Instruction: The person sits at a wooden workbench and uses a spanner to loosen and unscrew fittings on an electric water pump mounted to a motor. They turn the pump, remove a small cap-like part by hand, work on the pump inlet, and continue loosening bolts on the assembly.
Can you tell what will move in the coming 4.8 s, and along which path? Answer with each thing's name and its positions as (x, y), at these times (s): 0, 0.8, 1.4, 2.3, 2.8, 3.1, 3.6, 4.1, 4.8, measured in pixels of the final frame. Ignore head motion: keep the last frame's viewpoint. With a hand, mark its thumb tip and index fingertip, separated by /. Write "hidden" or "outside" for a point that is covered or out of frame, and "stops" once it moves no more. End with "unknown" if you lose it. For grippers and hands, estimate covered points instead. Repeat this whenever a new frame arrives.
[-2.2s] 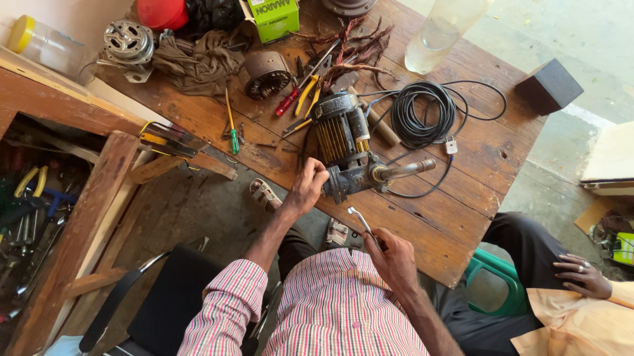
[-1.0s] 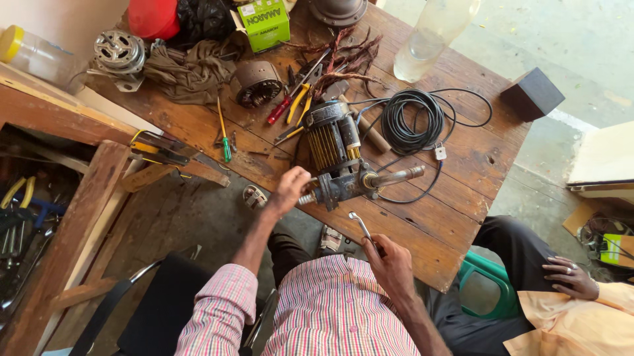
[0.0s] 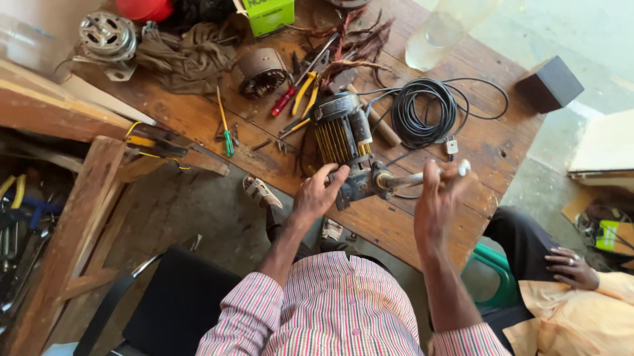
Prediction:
silver spanner: (451, 174) (440, 148) (437, 185) (418, 203) stops
black oval flange with hose nozzle: (331, 186) (327, 194) (296, 214) (354, 218) (363, 223) (360, 221) (359, 222) (377, 252) (405, 304)
black oval gasket with check valve: hidden (332, 191) (301, 207) (363, 212) (370, 219) (367, 217) (367, 219) (394, 220) (456, 231)
left hand: (345, 173)/(336, 170) (325, 171)/(331, 180) (284, 194)/(308, 192) (344, 187)/(360, 197) (366, 197)/(367, 198) (365, 197)/(364, 205) (366, 200)/(364, 214) (372, 216)/(387, 228) (395, 264)/(425, 292)
right hand: (432, 169)/(443, 175) (430, 133)/(433, 150) (433, 195)/(430, 191) (386, 232)/(381, 212) (390, 251)/(386, 215) (382, 252)/(379, 217) (376, 260)/(380, 220) (424, 232)/(414, 208) (488, 248)/(484, 225)

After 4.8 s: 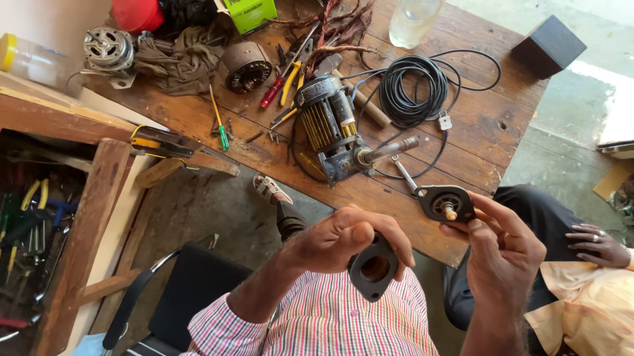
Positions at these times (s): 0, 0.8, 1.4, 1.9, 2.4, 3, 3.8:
black oval flange with hose nozzle: (373, 268) (364, 227) (364, 234) (348, 228) (320, 221) (325, 181) (256, 198)
black oval gasket with check valve: (446, 204) (403, 209) (409, 210) (358, 222) (326, 216) (331, 178) (264, 197)
left hand: (359, 227)/(403, 260) (381, 216)/(373, 216) (386, 220)/(373, 224) (344, 205)/(349, 197) (335, 216)/(326, 208) (336, 177)/(329, 175) (257, 183)/(265, 186)
right hand: (479, 218)/(473, 194) (430, 218)/(421, 196) (417, 227)/(426, 194) (367, 237)/(376, 225) (342, 243)/(343, 229) (332, 209)/(330, 201) (290, 157)/(287, 146)

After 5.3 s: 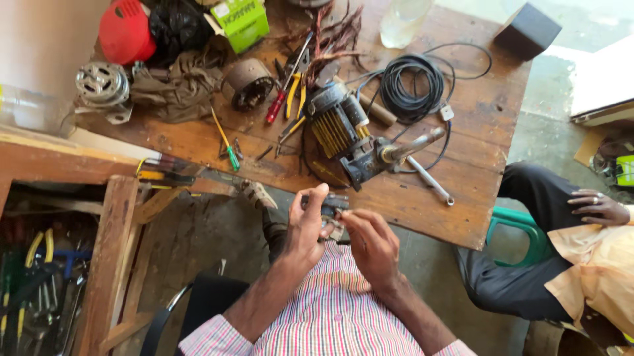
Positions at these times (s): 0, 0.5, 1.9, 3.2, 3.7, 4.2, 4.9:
black oval flange with hose nozzle: (328, 209) (330, 207) (336, 183) (339, 180) (341, 179) (332, 179) (337, 176)
black oval gasket with check valve: (333, 201) (334, 199) (343, 179) (346, 177) (347, 175) hidden hidden
small dark bolt: (340, 213) (341, 212) (345, 197) stops
left hand: (319, 186)/(319, 193) (325, 187)/(324, 193) (350, 182)/(337, 171) (352, 180)/(343, 164) (352, 180)/(341, 166) (342, 176)/(332, 163) (351, 175)/(335, 158)
right hand: (349, 223)/(346, 214) (350, 223)/(346, 212) (344, 200)/(352, 199) (347, 196)/(342, 195) (343, 195)/(339, 194) (334, 185)/(328, 189) (340, 193)/(336, 194)

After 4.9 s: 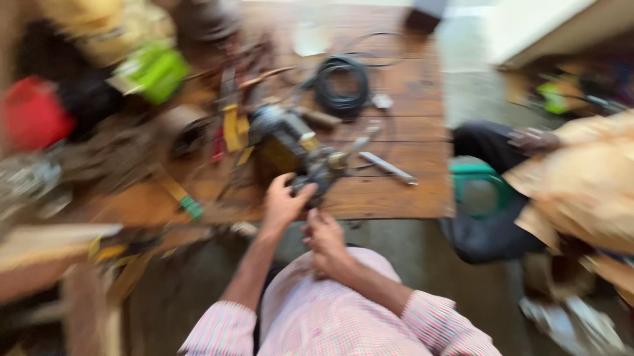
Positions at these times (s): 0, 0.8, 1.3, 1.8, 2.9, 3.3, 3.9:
left hand: (314, 185)/(294, 172) (316, 186)/(306, 176) (316, 185)/(303, 175) (316, 193)/(312, 191) (315, 193)/(306, 195) (316, 193)/(306, 194) (311, 194)/(311, 191)

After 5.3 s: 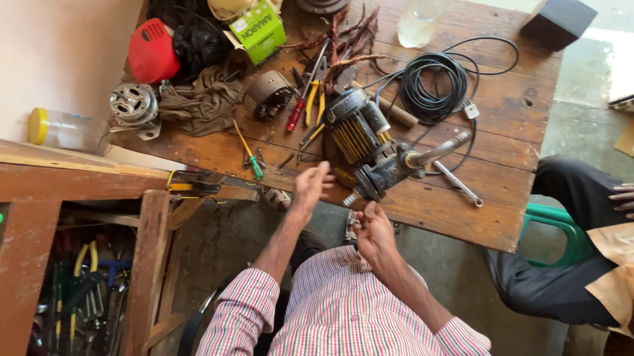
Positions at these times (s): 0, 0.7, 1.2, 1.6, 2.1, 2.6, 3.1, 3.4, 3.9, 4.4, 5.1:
small dark bolt: (298, 158) (299, 160) (352, 185) (353, 180) (357, 180) (357, 182) (356, 188) (359, 189) hidden hidden hidden
left hand: (325, 161)/(330, 165) (304, 162)/(302, 152) (353, 188)/(352, 183) (352, 184)/(351, 177) (358, 188)/(362, 171) (362, 190)/(365, 173) (360, 195)/(364, 179) (362, 194)/(367, 181) (342, 195)/(349, 181) (338, 172)/(343, 152) (346, 182)/(356, 162)
right hand: (371, 193)/(368, 192) (397, 239)/(392, 236) (397, 221)/(391, 216) (392, 221)/(384, 216) (379, 218)/(372, 215) (370, 219)/(366, 216) (387, 226)/(382, 222) (424, 261)/(426, 263) (415, 281)/(417, 281) outside (437, 270)/(432, 265)

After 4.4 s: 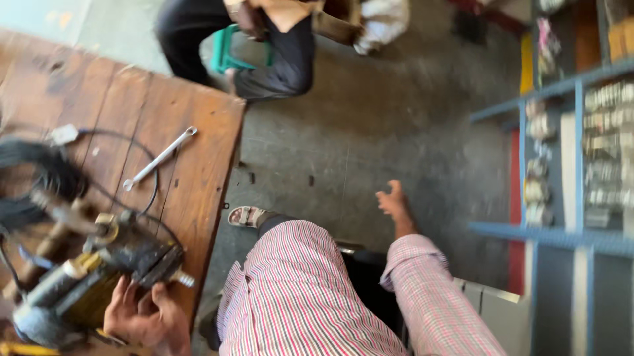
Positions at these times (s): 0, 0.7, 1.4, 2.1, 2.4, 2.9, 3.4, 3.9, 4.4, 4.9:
small dark bolt: hidden hidden (179, 264) (178, 272) (178, 276) (177, 281) (179, 273) (180, 265) stops
left hand: (158, 286)/(126, 285) (172, 273)/(143, 265) (178, 266)/(175, 267) (178, 275)/(184, 264) (175, 287)/(181, 280) (176, 286)/(177, 281) (176, 268)/(179, 267) (177, 267)/(176, 267) (173, 267)/(191, 265) (175, 264)/(193, 256)
right hand: (373, 187)/(387, 172) (272, 162)/(269, 164) (209, 263)/(217, 271) (212, 272)/(219, 277) (201, 286)/(211, 292) (198, 285)/(209, 293) (207, 271)/(219, 273) (210, 266)/(213, 267) stops

